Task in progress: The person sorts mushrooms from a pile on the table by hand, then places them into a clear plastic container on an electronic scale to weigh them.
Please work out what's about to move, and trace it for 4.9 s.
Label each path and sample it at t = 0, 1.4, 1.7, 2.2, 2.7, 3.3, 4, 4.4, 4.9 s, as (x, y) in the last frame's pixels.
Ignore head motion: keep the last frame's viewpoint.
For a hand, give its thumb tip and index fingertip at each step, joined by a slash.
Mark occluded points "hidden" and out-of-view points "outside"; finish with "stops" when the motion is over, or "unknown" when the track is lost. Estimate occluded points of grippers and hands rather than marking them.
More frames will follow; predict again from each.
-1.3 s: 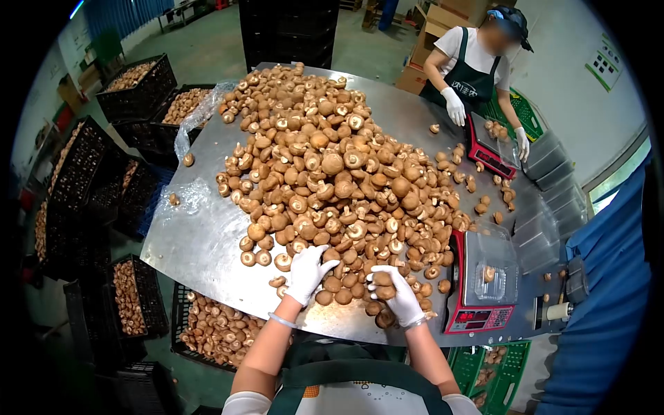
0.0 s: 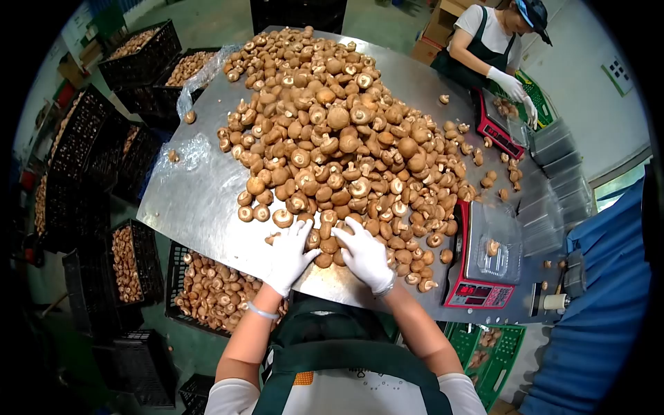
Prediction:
handful of brown mushrooms: hidden (488, 236) (495, 256) (499, 265) stops
round brown mushroom: hidden (427, 237) (476, 250) hidden hidden hidden hidden hidden hidden
handful of brown mushrooms: hidden hidden hidden hidden hidden hidden (321, 206) (309, 201) (293, 195)
small brown mushroom: hidden hidden hidden hidden hidden hidden hidden (218, 214) (204, 170)
left hand: (314, 252)/(307, 224) (421, 233)/(426, 222) (476, 246)/(474, 240) (509, 261)/(511, 253) (494, 252)/(495, 241) (234, 304)/(239, 297) (254, 196)/(241, 182) (217, 213)/(208, 203) (219, 230)/(206, 218)
right hand: (345, 249)/(337, 231) (503, 237)/(508, 226) (518, 253)/(521, 245) (517, 269)/(514, 248) (503, 269)/(512, 253) (314, 251)/(306, 235) (314, 182)/(302, 183) (279, 185)/(277, 175) (277, 176)/(271, 179)

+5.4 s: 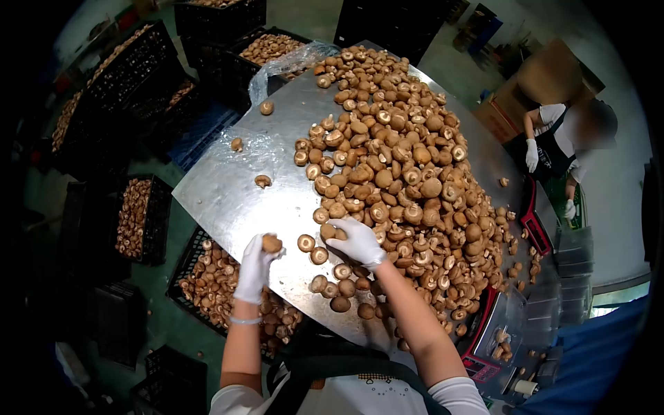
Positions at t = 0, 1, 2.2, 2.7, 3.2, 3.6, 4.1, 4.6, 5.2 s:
handful of brown mushrooms: (334, 232) (394, 286) (506, 345) stops
round brown mushroom: (271, 244) (366, 248) hidden hidden hidden hidden hidden hidden hidden
round brown mushroom: hidden hidden hidden hidden hidden (498, 327) (503, 354) (503, 354) hidden
left hand: (261, 237)/(277, 239) (357, 246)/(366, 241) (522, 351)/(526, 345) (492, 353)/(492, 350) (417, 301)/(423, 286) (500, 338)/(506, 323) (475, 257)/(485, 241) (510, 334)/(519, 329) (487, 330)/(489, 322)
right hand: (332, 241)/(332, 224) (417, 280)/(397, 272) (527, 346)/(520, 335) (513, 351)/(522, 337) (529, 353)/(535, 344) (501, 363)/(512, 353) (512, 364)/(524, 356) (519, 356)/(530, 347) (527, 360)/(535, 352)

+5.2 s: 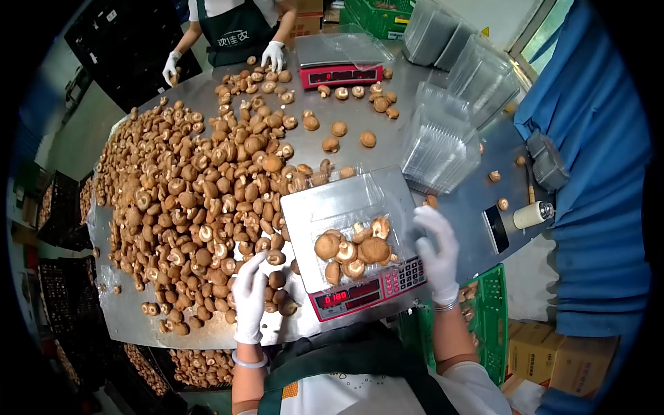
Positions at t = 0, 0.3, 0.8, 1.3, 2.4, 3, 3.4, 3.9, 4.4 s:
left hand: (261, 271)/(264, 258) (226, 304)/(222, 293) (266, 311)/(256, 302) (239, 310)/(231, 303) (191, 302)/(192, 295) (233, 289)/(228, 278) (166, 345)/(170, 338) (257, 327)/(237, 314) (265, 304)/(261, 291)
right hand: (414, 241)/(416, 220) (428, 221)/(426, 206) (399, 212)/(397, 192) (409, 224)/(403, 202) (348, 254)/(347, 228) (377, 285)/(379, 266) (414, 266)/(417, 248) unknown

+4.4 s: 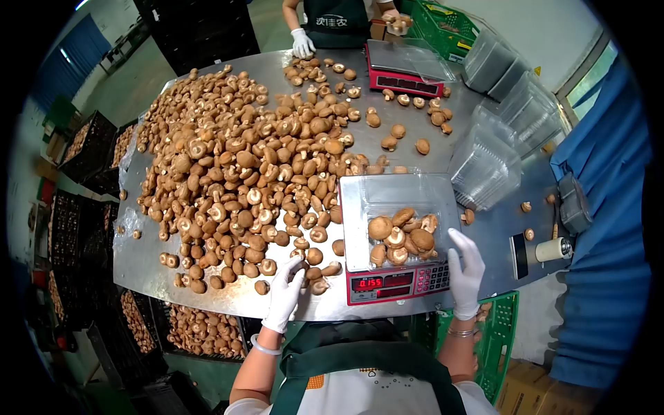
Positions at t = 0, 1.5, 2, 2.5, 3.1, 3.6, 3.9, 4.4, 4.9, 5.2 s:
clear plastic clamshell container: (403, 237) (403, 237) (403, 237) (388, 236) (387, 238) (392, 233) (494, 291) (478, 392) hidden hidden
clear plastic clamshell container: hidden hidden hidden hidden hidden hidden hidden hidden (497, 180) (482, 182)
handful of brown mushrooms: (403, 238) (403, 238) (403, 238) (403, 238) (399, 238) (409, 237) (511, 295) (485, 392) hidden hidden
left hand: (302, 275)/(300, 261) (359, 248)/(357, 228) (408, 242)/(417, 220) (355, 258)/(353, 235) (367, 266)/(364, 262) (381, 273)/(380, 266) (435, 285)/(442, 267) (460, 303)/(467, 294) (432, 319)/(438, 300) (405, 333)/(420, 319)
right hand: (451, 251)/(453, 234) (474, 263)/(465, 252) (468, 239)/(466, 223) (444, 190)/(441, 180) (437, 259)/(432, 265) (455, 266)/(454, 264) (523, 323)/(525, 321) (504, 393)/(509, 392) (515, 207)/(524, 192) (498, 182)/(502, 183)

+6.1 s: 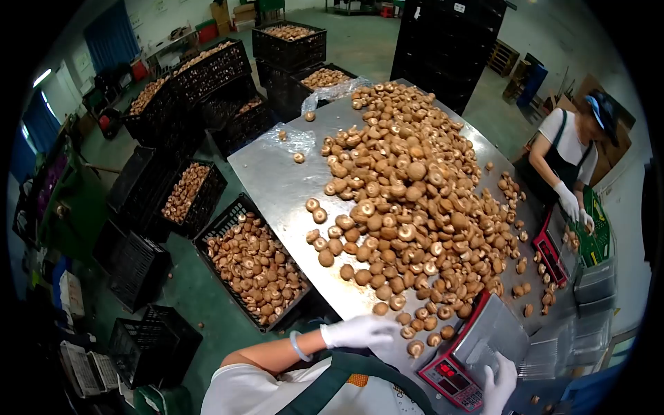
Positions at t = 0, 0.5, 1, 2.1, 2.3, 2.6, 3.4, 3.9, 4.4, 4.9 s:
left hand: (389, 337)/(397, 325) (314, 238)/(319, 228) (246, 237)/(244, 230) (283, 237)/(277, 224) (291, 244)/(284, 224) (320, 263)/(320, 236) (315, 249)/(317, 232) (294, 235)/(303, 233) (323, 263)/(325, 247) (314, 250)/(324, 244)
right hand: (486, 367)/(495, 354) (341, 283)/(344, 274) (359, 255)/(361, 248) (313, 245)/(324, 229) (340, 222)/(350, 199) (340, 254)/(345, 233) (373, 222)/(377, 213) (369, 254)/(384, 230) (372, 274)/(381, 256) (354, 235)/(362, 222)

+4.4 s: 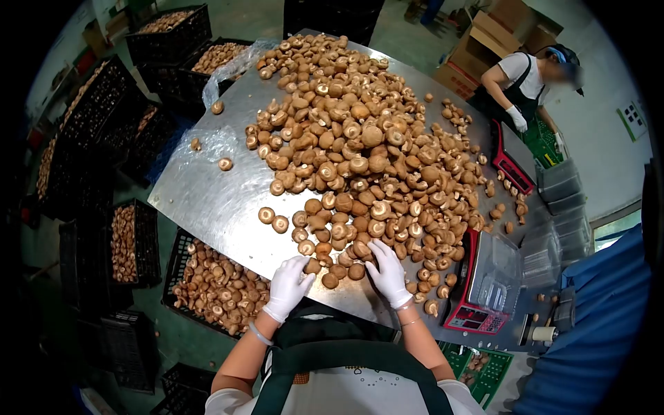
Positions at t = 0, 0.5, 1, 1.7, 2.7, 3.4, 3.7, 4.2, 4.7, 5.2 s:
handful of brown mushrooms: hidden hidden (333, 254) (407, 285) (365, 285) (391, 283) (446, 282) (503, 288) (499, 298) (499, 298)
pair of brown mushrooms: hidden hidden hidden hidden hidden (365, 270) (435, 271) (431, 290) (427, 308) hidden
left hand: (312, 277)/(306, 259) (296, 268)/(301, 254) (286, 268)/(287, 250) (357, 266)/(357, 249) (343, 286)/(340, 264) (360, 259)/(374, 257) (432, 258)/(441, 255) (514, 283)/(516, 275) (432, 295)/(437, 286) (299, 282)/(289, 267)
right hand: (366, 264)/(368, 243) (334, 237)/(336, 219) (335, 250)/(325, 241) (423, 271)/(408, 270) (370, 273)/(362, 264) (391, 288)/(395, 267) (471, 275)/(459, 261) (522, 286)/(524, 274) (434, 322)/(441, 298) (365, 242)/(369, 218)

